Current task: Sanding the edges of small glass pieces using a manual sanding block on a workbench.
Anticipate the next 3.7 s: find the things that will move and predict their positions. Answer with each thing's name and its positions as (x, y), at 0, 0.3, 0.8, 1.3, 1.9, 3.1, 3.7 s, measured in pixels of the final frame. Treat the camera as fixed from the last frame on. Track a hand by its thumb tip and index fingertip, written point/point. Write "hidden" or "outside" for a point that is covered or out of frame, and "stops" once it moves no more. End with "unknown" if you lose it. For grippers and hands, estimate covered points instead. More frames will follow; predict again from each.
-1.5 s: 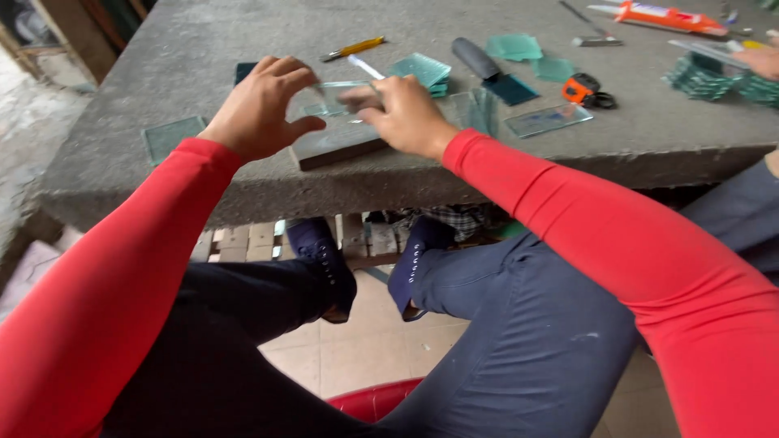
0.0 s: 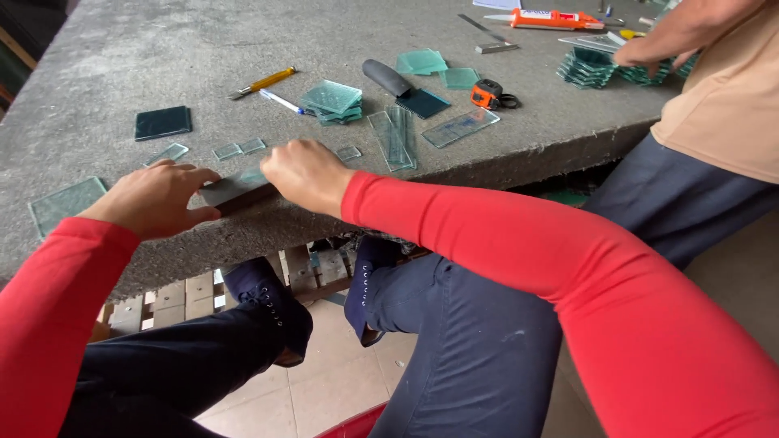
left hand: (220, 215)/(219, 177) (216, 215)/(219, 180) (215, 214)/(206, 190) (216, 212)/(213, 187) (218, 213)/(217, 188) stops
right hand: (293, 158)/(291, 185) (288, 165)/(284, 191) (290, 171)/(283, 176) (284, 165)/(273, 167) (287, 169)/(291, 174) (303, 169)/(302, 173) (291, 172)/(297, 179)

